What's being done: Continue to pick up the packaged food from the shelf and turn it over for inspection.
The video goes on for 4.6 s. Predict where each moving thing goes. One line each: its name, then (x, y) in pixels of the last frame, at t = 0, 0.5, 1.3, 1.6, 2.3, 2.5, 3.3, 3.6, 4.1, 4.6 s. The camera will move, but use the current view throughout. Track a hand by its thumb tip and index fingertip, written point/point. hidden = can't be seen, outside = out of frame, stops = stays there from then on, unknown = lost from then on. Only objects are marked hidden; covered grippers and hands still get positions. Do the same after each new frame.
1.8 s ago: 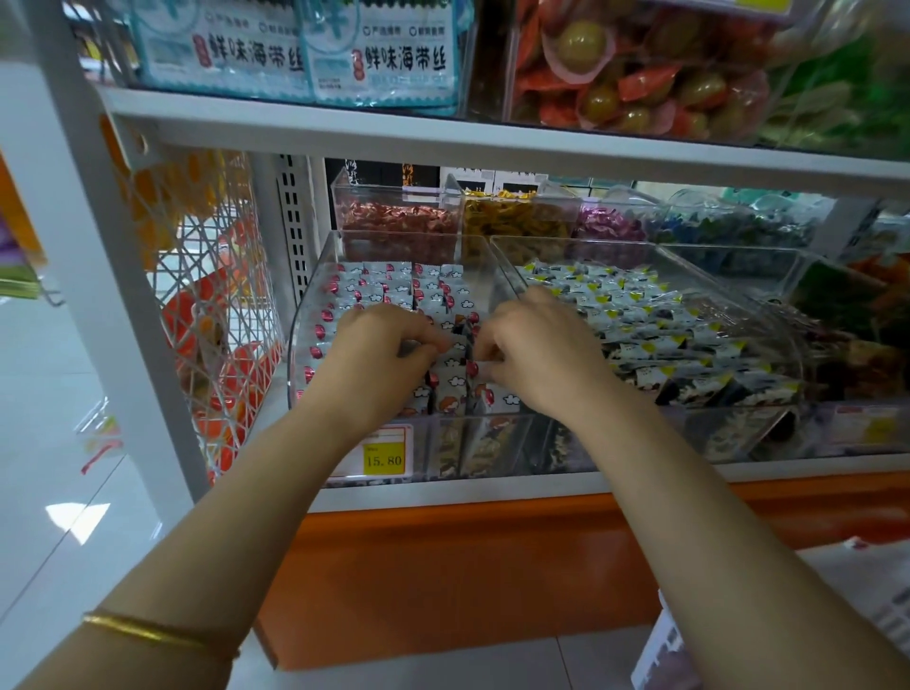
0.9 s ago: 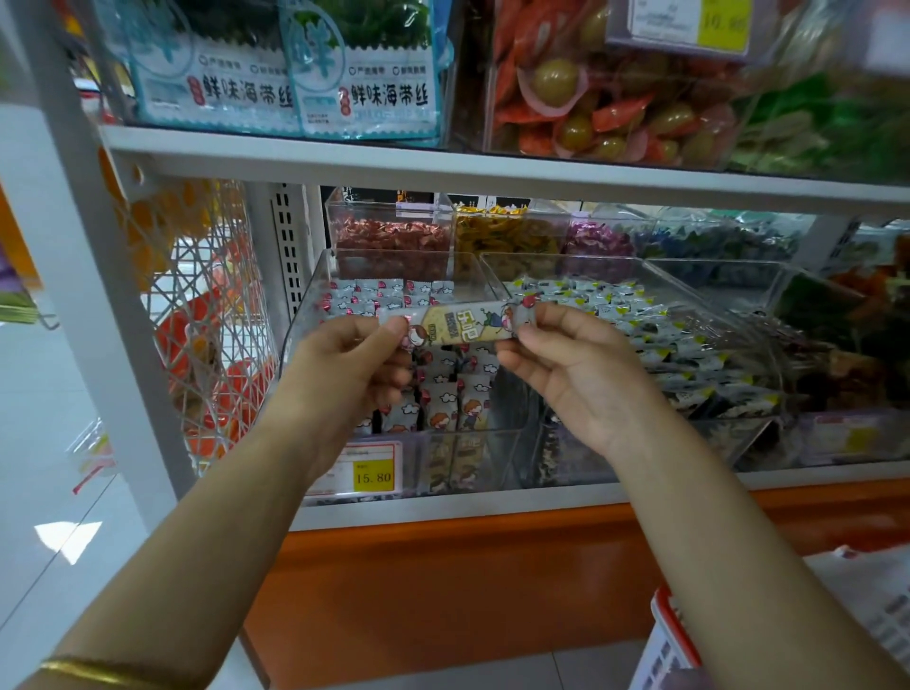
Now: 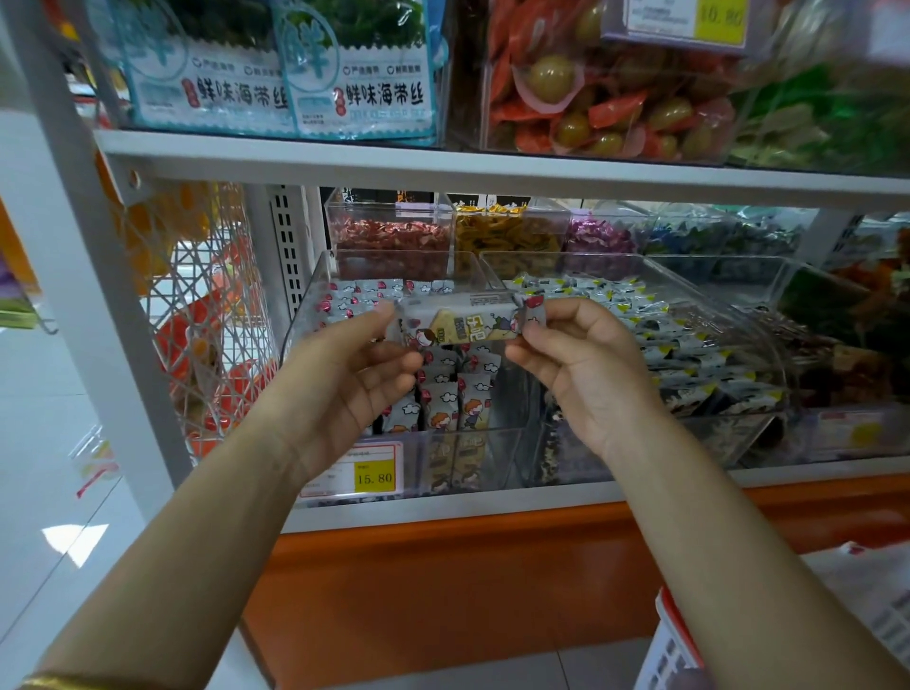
small white and yellow cartoon snack packet: (464, 320) (455, 344) (458, 370) (455, 364) (471, 353) (485, 333) (504, 357) (469, 440) (478, 440) (478, 440)
small white and yellow cartoon snack packet: (473, 414) (473, 414) (473, 414) (473, 414) (473, 414) (473, 414) hidden hidden (474, 385) (508, 303)
left hand: (398, 309)/(398, 322) (411, 344)/(421, 314) (419, 347)/(416, 372) (406, 337)/(420, 357) (419, 339)/(435, 335) (420, 315)/(439, 346) (461, 406)/(461, 405) (454, 396)/(458, 397) (449, 367)/(461, 349) (449, 366)/(459, 342)
right hand: (520, 330)/(525, 316) (490, 327)/(488, 322) (494, 330)/(491, 344) (493, 330)/(492, 345) (533, 318)/(505, 336) (507, 337)/(498, 290) (491, 330)/(498, 299) (454, 372)/(450, 369) (495, 347)/(474, 310) (557, 271)/(560, 280)

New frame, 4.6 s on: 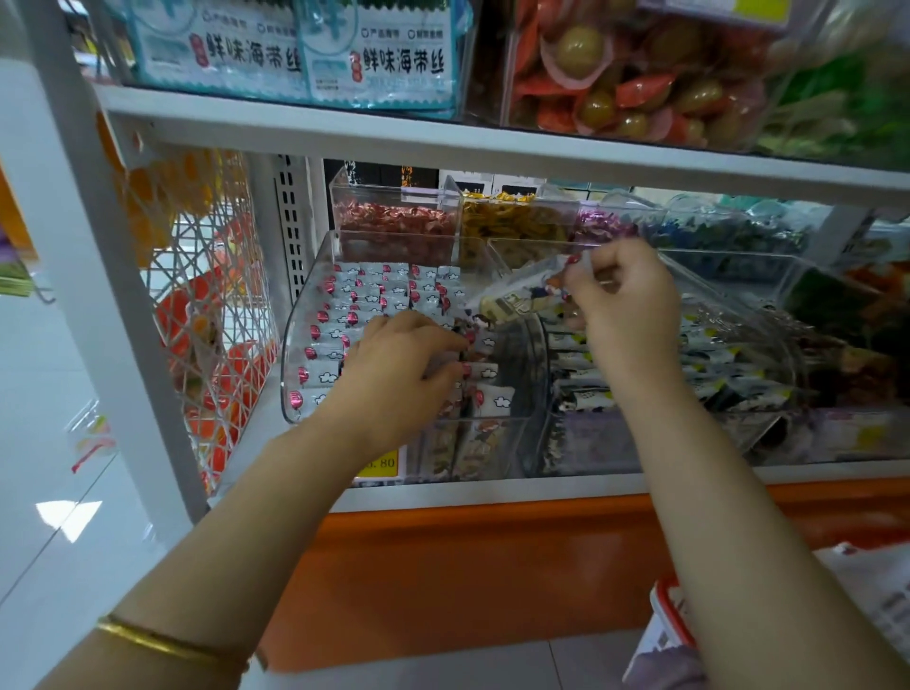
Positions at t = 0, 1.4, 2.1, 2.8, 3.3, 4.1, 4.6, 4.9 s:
small white and yellow cartoon snack packet: (520, 289) (474, 312) (482, 345) (449, 366) (486, 299) (481, 334) (481, 374) (481, 374)
left hand: (456, 351)/(467, 328) (413, 293)/(417, 321) (436, 342)/(436, 334) (405, 325)/(395, 353) (447, 312)/(440, 291) (467, 383)/(468, 350) (451, 366)/(447, 345) (441, 362)/(444, 339)
right hand: (571, 258)/(574, 267) (535, 295)/(536, 304) (516, 301)/(521, 332) (492, 331)/(488, 346) (517, 295)/(516, 273) (450, 319)/(464, 286) (485, 300)/(464, 294) (467, 320)/(467, 318)

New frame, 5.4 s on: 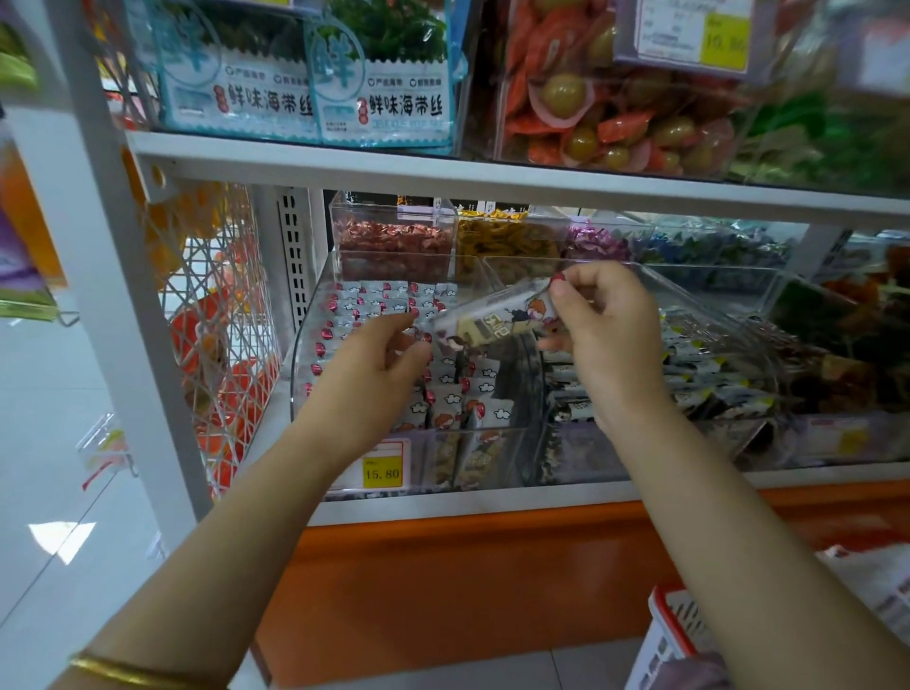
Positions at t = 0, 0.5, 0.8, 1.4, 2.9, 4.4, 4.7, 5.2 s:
small white and yellow cartoon snack packet: (491, 317) (467, 334) (482, 330) (479, 340) (492, 387) (471, 375) (492, 337) (526, 302)
left hand: (426, 334)/(424, 304) (398, 324)/(404, 357) (421, 350)/(435, 351) (422, 363)/(417, 351) (442, 372)/(450, 393) (442, 360)/(454, 345) (437, 314)/(441, 315) (493, 371)/(489, 343)
right hand: (556, 282)/(551, 285) (511, 352)/(504, 326) (533, 344)/(530, 322) (530, 339)/(537, 341) (521, 334)/(517, 353) (512, 355)/(502, 373) (507, 347)/(508, 308) (523, 289)/(539, 274)

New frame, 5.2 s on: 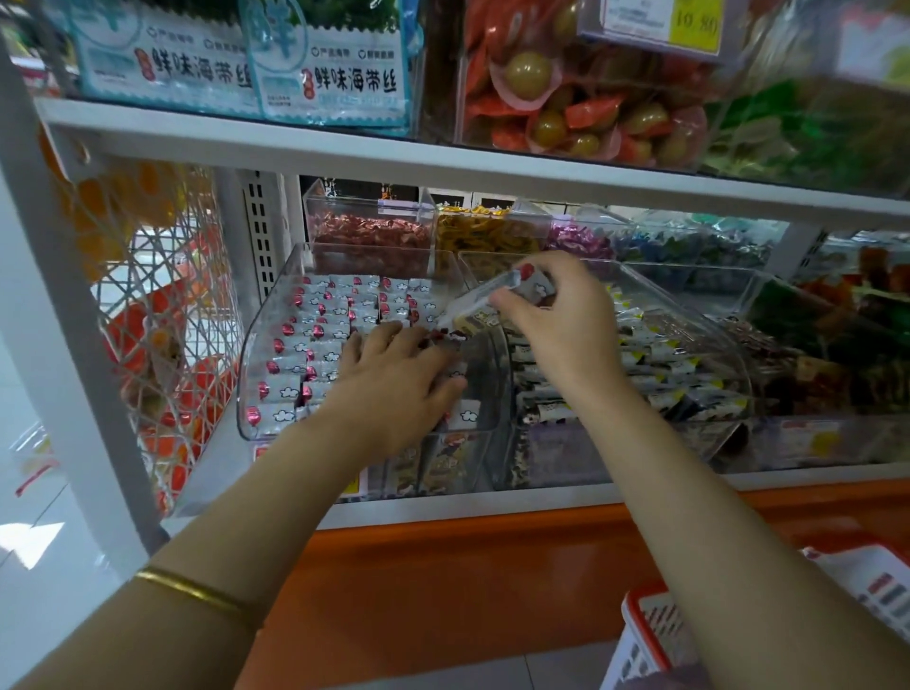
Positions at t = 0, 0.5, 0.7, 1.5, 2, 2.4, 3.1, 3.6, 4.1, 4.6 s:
small white and yellow cartoon snack packet: (491, 297) (440, 367) stops
small white and yellow cartoon snack packet: hidden hidden (441, 349) (438, 329) (429, 321) (434, 321) (436, 356) (445, 375) (445, 372) (431, 368)
left hand: (460, 370)/(459, 341) (416, 361)/(404, 334) (404, 361)/(393, 334) (373, 330)/(395, 345) (355, 313)/(360, 334) (367, 328)/(370, 333) (398, 357)/(407, 320) (401, 343)/(401, 368) (398, 368)/(410, 344) (366, 329)/(369, 352)
right hand: (491, 284)/(508, 269) (432, 340)/(451, 359) (449, 295)/(430, 299) (508, 297)/(502, 306) (480, 360)/(476, 325) (490, 359)/(480, 323) (480, 343)/(478, 322) (483, 340)/(480, 361) (492, 337)/(488, 354) (479, 346)/(469, 370)

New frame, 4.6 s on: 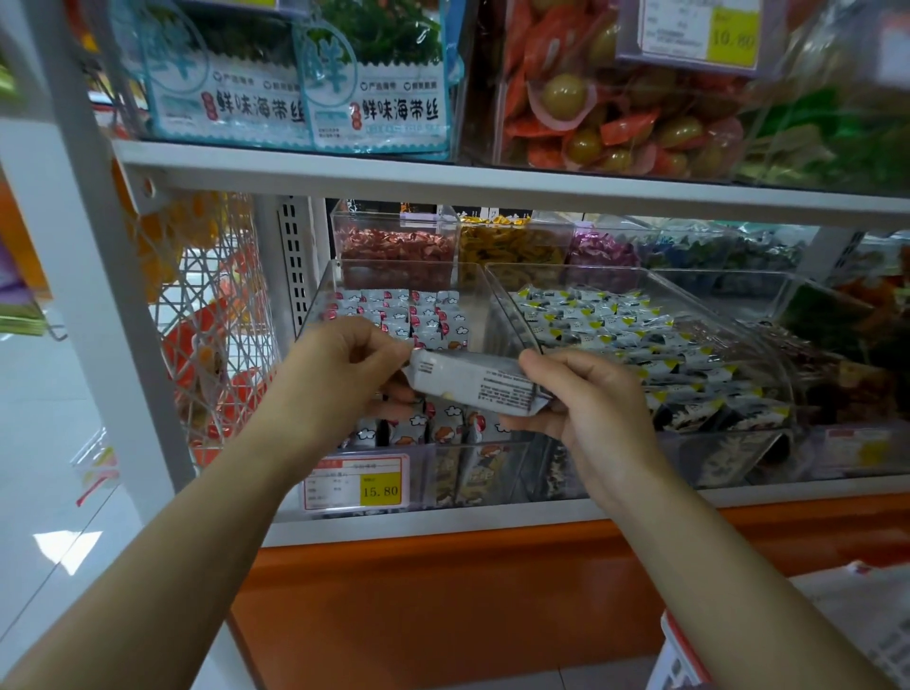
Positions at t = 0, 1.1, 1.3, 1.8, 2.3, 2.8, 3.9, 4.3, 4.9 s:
small white and yellow cartoon snack packet: (476, 383) (584, 341) (580, 337) (459, 327) (456, 350) (474, 356) (474, 356) hidden hidden
small white and yellow cartoon snack packet: hidden hidden hidden hidden hidden (458, 332) (463, 333) (476, 334) (488, 344)
left hand: (407, 344)/(410, 366) (484, 344)/(474, 317) (513, 369)/(498, 341) (482, 385)/(470, 354) (482, 392)/(471, 351) (481, 387)/(468, 349) (384, 328)/(396, 340) (399, 347)/(411, 356) (416, 358)/(420, 351)
right hand: (517, 358)/(510, 383) (623, 325)/(611, 338) (607, 315)/(601, 325) (440, 325)/(455, 314) (469, 333)/(448, 349) (456, 318)/(454, 313) (521, 352)/(515, 332) (530, 351)/(525, 333) (531, 351)/(536, 337)

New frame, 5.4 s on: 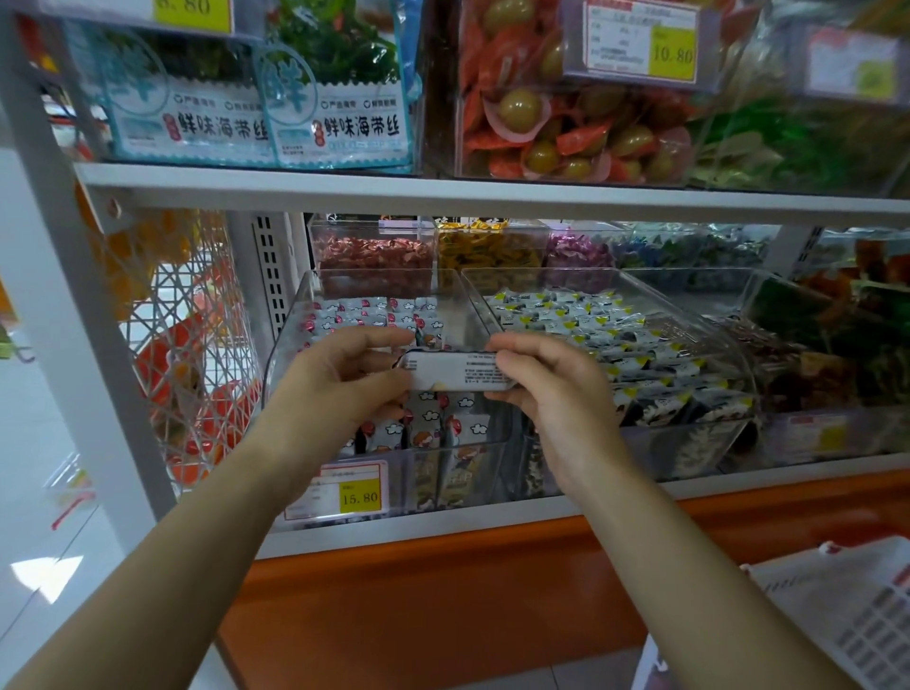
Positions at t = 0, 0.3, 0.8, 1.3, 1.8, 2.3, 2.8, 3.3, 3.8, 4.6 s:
small white and yellow cartoon snack packet: (455, 370) (459, 382) (459, 377) (451, 391) (452, 397) (449, 394) (460, 398) (455, 381) (503, 300) (432, 339)
left hand: (403, 372)/(415, 339) (406, 361)/(421, 371) (407, 362)/(425, 354) (420, 353)/(437, 371) (426, 354)/(415, 406) (403, 338)/(444, 381) (414, 369)/(437, 358) (405, 341)/(426, 353) (483, 360)/(466, 346) (438, 369)/(419, 357)
right hand: (492, 353)/(483, 337) (491, 354)/(487, 375) (495, 347)/(485, 356) (467, 372)/(466, 366) (474, 358)/(480, 382) (478, 357)/(477, 373) (497, 377)/(477, 390) (460, 391)/(456, 345) (510, 292)/(524, 279) (438, 322)/(427, 326)

